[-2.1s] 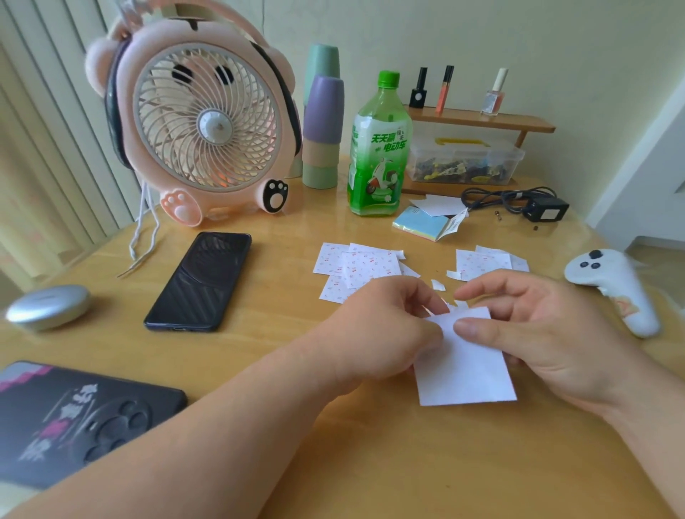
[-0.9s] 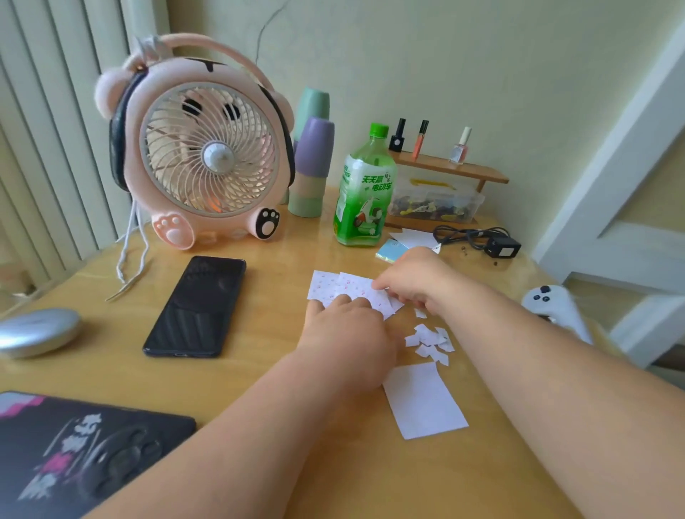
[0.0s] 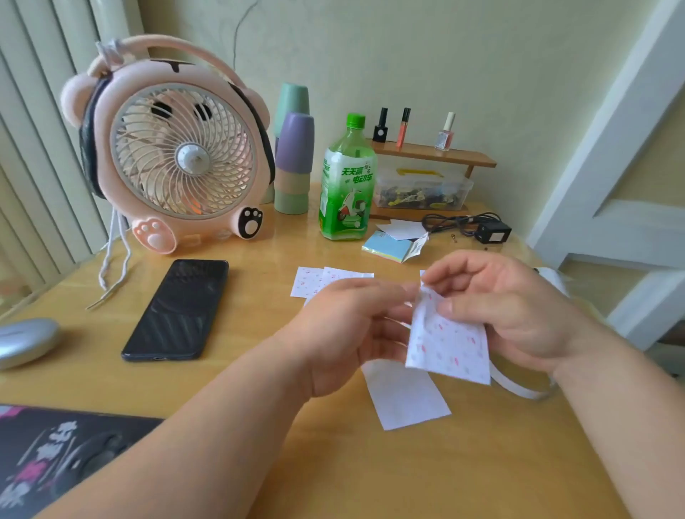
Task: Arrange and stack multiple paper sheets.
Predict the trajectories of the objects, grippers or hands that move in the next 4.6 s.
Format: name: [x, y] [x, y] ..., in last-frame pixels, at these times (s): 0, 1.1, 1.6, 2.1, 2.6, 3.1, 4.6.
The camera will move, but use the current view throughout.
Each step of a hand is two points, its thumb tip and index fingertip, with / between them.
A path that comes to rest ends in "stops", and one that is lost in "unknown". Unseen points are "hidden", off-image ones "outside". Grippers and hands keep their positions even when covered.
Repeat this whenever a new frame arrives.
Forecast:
cherry-patterned paper square: [447, 337] [444, 337] [448, 320] [445, 323] [444, 323] [442, 322] [474, 328]
left hand: [416, 297]/[421, 306] [421, 331]/[414, 321] [424, 351]/[425, 336] [408, 305]/[409, 306] [414, 308]/[407, 302] [433, 352]/[421, 344] [409, 312]/[402, 330]
right hand: [443, 312]/[425, 286] [438, 329]/[417, 314] [445, 311]/[432, 309] [442, 313]/[432, 306] [440, 313]/[427, 303] [439, 302]/[446, 298] [462, 289]/[464, 292]

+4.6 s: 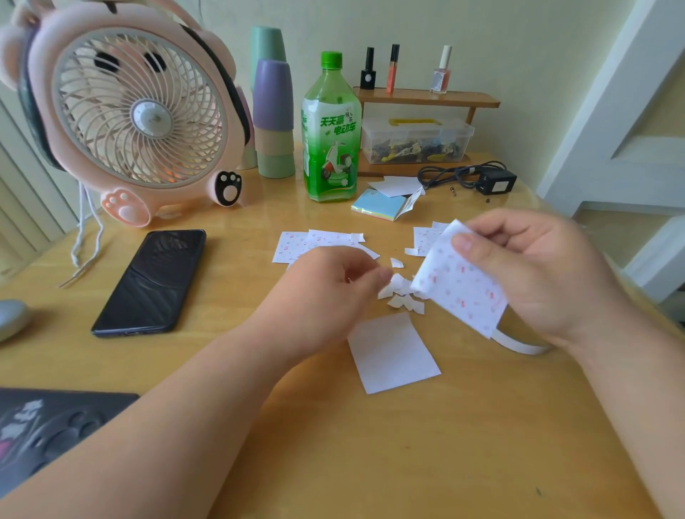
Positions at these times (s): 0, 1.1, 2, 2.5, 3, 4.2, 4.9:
paper square with plain white side: [392, 352] [391, 310] [405, 361] [397, 369] [397, 369] [397, 369] [400, 362]
cherry-patterned paper square: [462, 281] [449, 329] [467, 319] [460, 339] [436, 294] [436, 290] [460, 273]
left hand: [391, 269]/[385, 288] [392, 294]/[397, 268] [371, 322]/[388, 322] [417, 299]/[423, 306] [393, 279]/[389, 284] [391, 274]/[399, 282] [390, 314]/[391, 318]
right hand: [448, 238]/[450, 241] [435, 297]/[427, 299] [447, 290]/[419, 261] [434, 311]/[436, 300] [416, 362]/[412, 286] [416, 298]/[422, 301] [437, 273]/[444, 290]

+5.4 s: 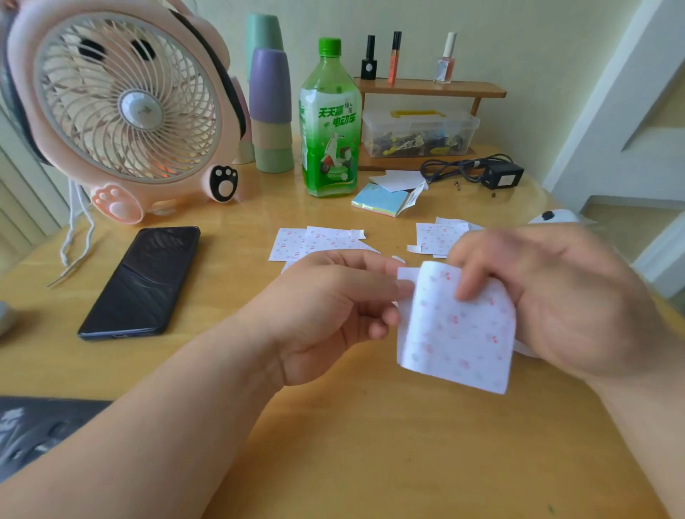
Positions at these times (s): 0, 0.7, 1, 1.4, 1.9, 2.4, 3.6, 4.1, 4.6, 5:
paper square with plain white side: [406, 317] [421, 317] [425, 313] [436, 320] [453, 344] [444, 355] [439, 385] [441, 414] [437, 411] [436, 424]
cherry-patterned paper square: [461, 327] [481, 332] [484, 334] [500, 339] [508, 356] [512, 371] [510, 390] [492, 396] [484, 392] [487, 398]
left hand: [403, 296]/[412, 279] [423, 284]/[425, 274] [425, 286]/[424, 276] [432, 298]/[423, 282] [440, 311]/[460, 271] [426, 301]/[447, 285] [431, 355]/[448, 309] [439, 374]/[473, 324] [429, 375]/[470, 323] [435, 377]/[469, 324]
right hand: [482, 246]/[460, 293] [441, 286]/[439, 267] [441, 291]/[438, 279] [444, 300]/[449, 283] [453, 299]/[444, 292] [488, 312]/[465, 294] [461, 358]/[480, 301] [459, 370]/[485, 284] [458, 341]/[490, 283] [458, 341]/[486, 285]

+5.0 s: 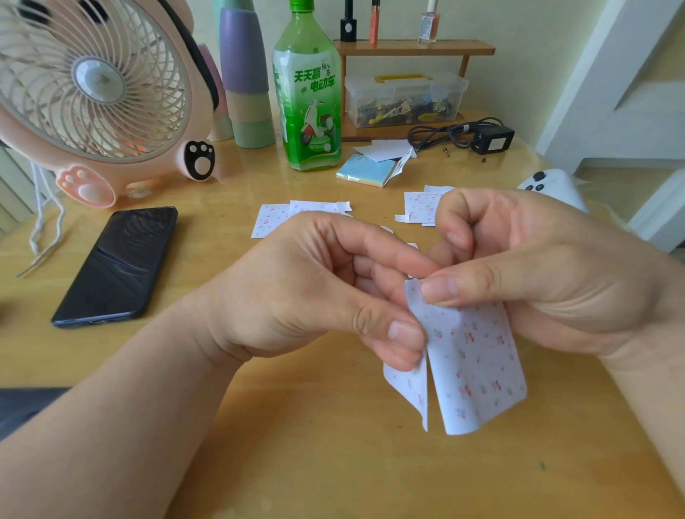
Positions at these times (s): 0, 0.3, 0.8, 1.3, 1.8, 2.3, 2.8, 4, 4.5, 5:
paper square with plain white side: [411, 383] [404, 381] [412, 381] [420, 293] [432, 261] hidden hidden [410, 230] hidden hidden
cherry-patterned paper square: [471, 356] [473, 357] [470, 352] [449, 203] [468, 169] [445, 233] [438, 228] [442, 254] [443, 252] [458, 244]
left hand: [416, 339]/[452, 282] [417, 332]/[449, 287] [415, 296]/[448, 263] [392, 232]/[413, 222] [396, 247]/[385, 205] [409, 238]/[390, 173] [404, 243]/[385, 175] [389, 226]/[367, 197] [395, 220]/[383, 203] [408, 221]/[419, 215]
right hand: [441, 300]/[469, 240] [432, 308]/[467, 245] [416, 292]/[436, 246] [413, 245]/[428, 160] [445, 173]/[439, 206] [431, 243]/[435, 249] [528, 120]/[430, 187] [398, 263]/[406, 262] [408, 217]/[412, 221] [439, 207]/[430, 220]

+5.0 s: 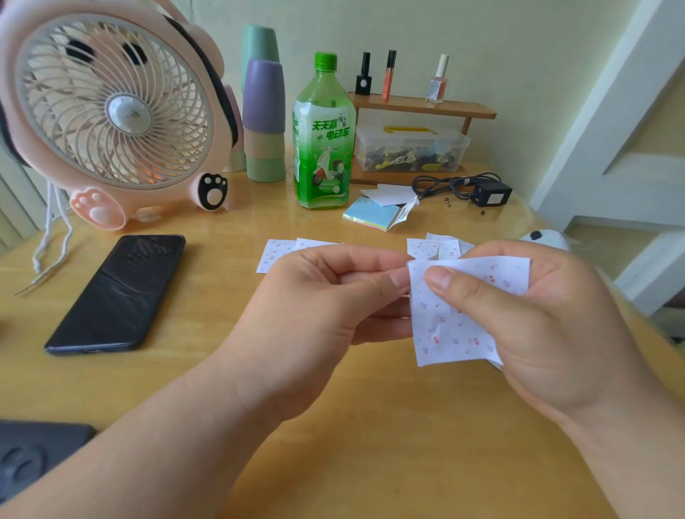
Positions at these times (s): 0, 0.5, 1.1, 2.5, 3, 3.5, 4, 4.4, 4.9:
paper square with plain white side: hidden hidden hidden hidden hidden [394, 342] [410, 292] [416, 283] [424, 287]
cherry-patterned paper square: [467, 310] [469, 307] [469, 312] [428, 296] [414, 303] [396, 272] [451, 240] [439, 243] [456, 241]
left hand: [420, 284]/[431, 279] [417, 283]/[435, 291] [413, 289]/[431, 299] [382, 278]/[388, 290] [377, 276]/[381, 290] [375, 299]/[392, 301] [382, 254]/[405, 265] [397, 260]/[421, 261] [408, 273]/[435, 260]
right hand: [450, 275]/[438, 280] [436, 274]/[448, 282] [415, 284]/[435, 291] [414, 324]/[433, 219] [400, 315]/[416, 224] [405, 322]/[428, 178] [448, 252]/[469, 253] [497, 289]/[462, 259] [436, 268]/[475, 244]

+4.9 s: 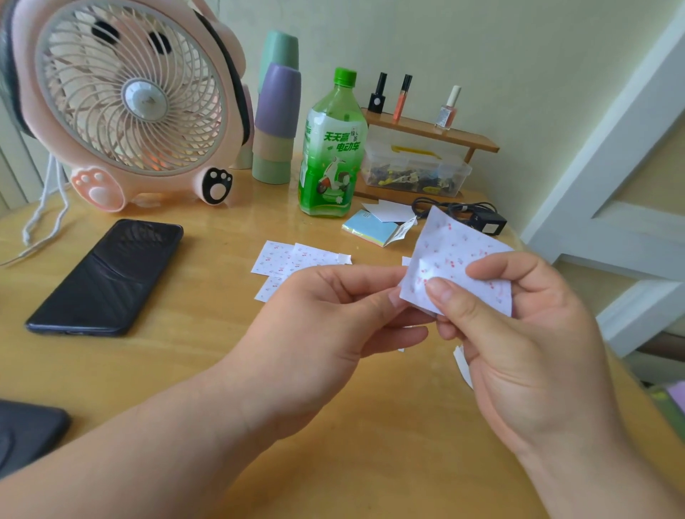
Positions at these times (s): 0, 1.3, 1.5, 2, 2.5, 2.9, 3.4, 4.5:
cherry-patterned paper square: [455, 268] [433, 273] [426, 282] [419, 307] [422, 334] [435, 307] [417, 257] [405, 289]
left hand: [405, 292]/[432, 283] [399, 283]/[406, 297] [409, 279]/[386, 300] [398, 268]/[394, 307] [428, 306]/[396, 326] [402, 304]/[401, 307] [359, 273]/[346, 211] [392, 294]/[396, 311]
right hand: [434, 291]/[473, 273] [432, 278]/[476, 236] [436, 281]/[489, 224] [436, 303]/[446, 249] [437, 312]/[441, 289] [475, 294]/[452, 280] [425, 295]/[478, 240] [412, 319]/[450, 346]

